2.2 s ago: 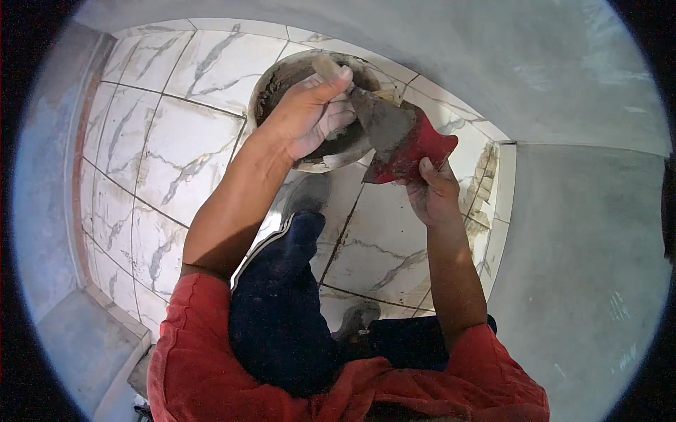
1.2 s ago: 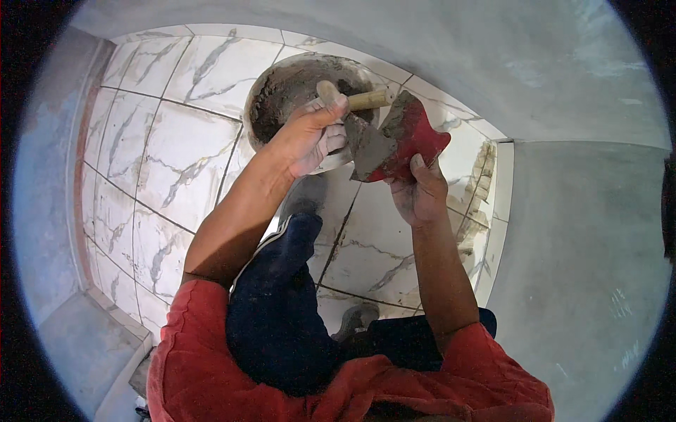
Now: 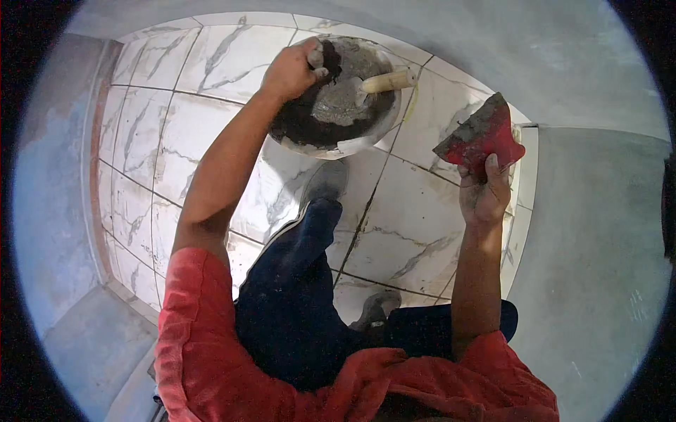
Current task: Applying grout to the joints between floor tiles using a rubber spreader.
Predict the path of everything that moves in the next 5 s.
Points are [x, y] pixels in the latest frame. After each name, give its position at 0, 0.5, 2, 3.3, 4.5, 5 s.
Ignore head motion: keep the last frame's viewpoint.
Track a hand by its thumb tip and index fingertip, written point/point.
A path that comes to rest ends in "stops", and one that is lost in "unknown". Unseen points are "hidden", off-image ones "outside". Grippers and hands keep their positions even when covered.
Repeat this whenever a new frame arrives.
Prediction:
red rubber grout spreader: [484, 137] [485, 141] [508, 155] [443, 104] [494, 150] [521, 226]
putty knife with wooden handle: [322, 60] [312, 67] [342, 85] [344, 95] [289, 89] [326, 86]
left hand: [325, 70]/[316, 55] [316, 76]/[304, 62] [333, 93]/[339, 83] [324, 70]/[330, 75] [311, 85]/[291, 73] [280, 110]/[282, 109]
right hand: [495, 156]/[496, 131] [498, 159]/[500, 136] [516, 174]/[514, 151] [454, 122]/[451, 103] [508, 165]/[503, 155] [533, 237]/[525, 225]

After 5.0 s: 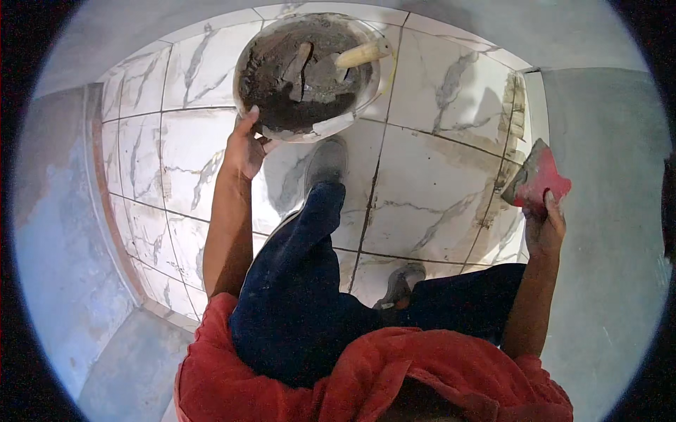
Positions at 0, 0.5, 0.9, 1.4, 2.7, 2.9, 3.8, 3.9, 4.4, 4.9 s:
red rubber grout spreader: [537, 179] [550, 202] [560, 223] [589, 189] [470, 175] [417, 158] [345, 137] [350, 133] [350, 136] [341, 123]
white bucket of grout: [308, 78] [333, 76] [490, 104] [418, 100] stops
left hand: [254, 107]/[260, 105] [287, 119]/[291, 110] [445, 97]/[443, 91] [552, 295]/[575, 264] [229, 55]/[255, 44] [246, 25]/[265, 23] [294, 74]/[294, 51] stops
right hand: [551, 191]/[541, 178] [561, 217]/[555, 201] [569, 241]/[568, 224] [592, 213]/[590, 198] [487, 192]/[478, 173] [428, 167]/[426, 158] [349, 157]/[346, 135] [354, 154]/[351, 131] [356, 159]/[352, 137] [347, 147]/[343, 126]

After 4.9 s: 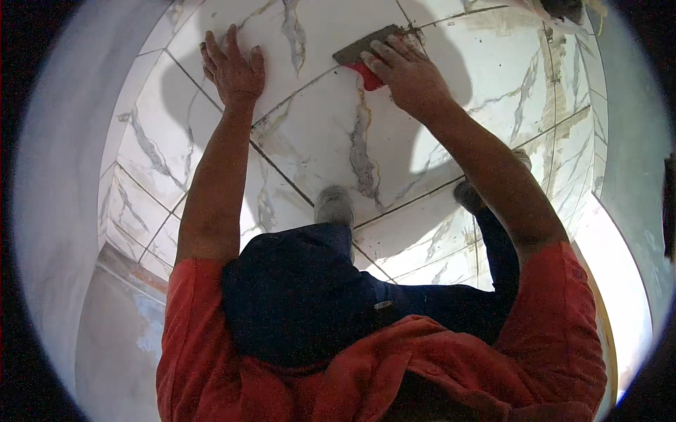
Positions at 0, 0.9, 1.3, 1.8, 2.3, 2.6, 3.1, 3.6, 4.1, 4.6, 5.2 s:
red rubber grout spreader: [365, 56] [338, 93] [319, 110] [298, 112] [316, 99] [292, 88] [265, 80] [255, 113] [252, 111] [266, 74] [293, 53]
right hand: [394, 78]/[372, 57] [357, 117]/[339, 95] [338, 127]/[320, 107] [317, 136]/[303, 114] [326, 99]/[320, 80] [292, 86]/[302, 71] [267, 89]/[280, 70] [254, 111]/[264, 98] [243, 118]/[259, 98] [265, 73]/[267, 66] [299, 55]/[298, 44]

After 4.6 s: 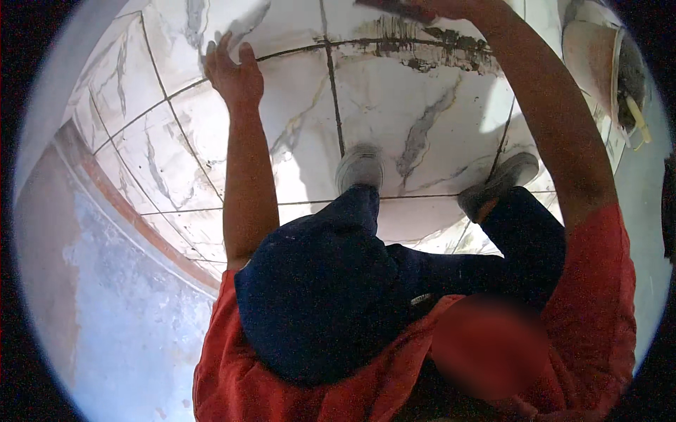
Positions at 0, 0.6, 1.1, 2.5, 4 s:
red rubber grout spreader: [399, 7] [437, 11] [433, 23] [394, 7] [493, 24]
left hand: [250, 43]/[232, 30] [294, 14]/outside [293, 15]/outside [298, 15]/outside [279, 19]/outside
right hand: [403, 6]/[402, 3] [445, 16]/[443, 7] [446, 30]/[440, 20] [405, 11]/[401, 1] [510, 33]/[505, 24]

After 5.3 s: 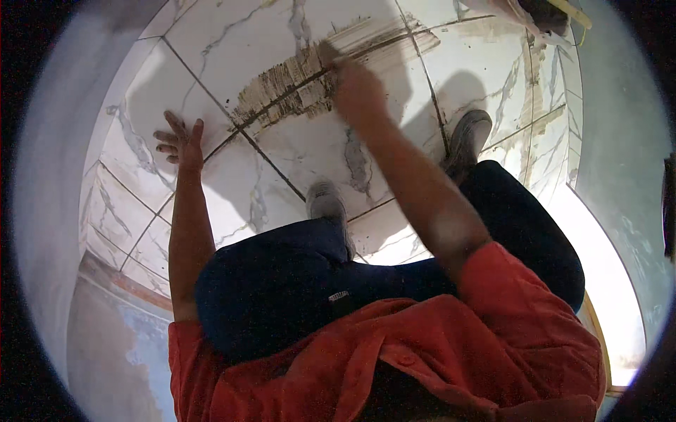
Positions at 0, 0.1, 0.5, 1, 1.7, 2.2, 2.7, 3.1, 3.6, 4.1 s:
red rubber grout spreader: [331, 58] [281, 86] [296, 55] [296, 58] outside outside outside outside outside [390, 6]
right hand: [337, 80]/[340, 70] [293, 106]/[291, 99] [313, 70]/[308, 57] [312, 71]/[316, 58] [380, 8]/[382, 4] outside outside outside outside [398, 24]/[397, 20]

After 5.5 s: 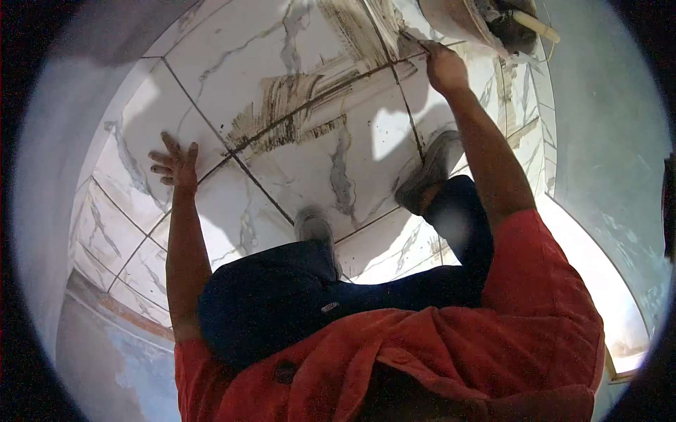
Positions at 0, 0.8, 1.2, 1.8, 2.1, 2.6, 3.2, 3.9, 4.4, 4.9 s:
red rubber grout spreader: [418, 44] [422, 81] [415, 69] [429, 53] [434, 63] [438, 54] [448, 87] [409, 94] [449, 52] [379, 74]
left hand: [196, 143]/[164, 136] [188, 146]/[156, 142] stops
right hand: [425, 58]/[422, 52] [436, 93]/[421, 79] [431, 79]/[417, 66] [444, 71]/[430, 59] [452, 76]/[439, 63] [448, 73]/[439, 59] [453, 98]/[444, 85] [425, 111]/[412, 99] [457, 61]/[456, 52] [387, 78]/[381, 70]

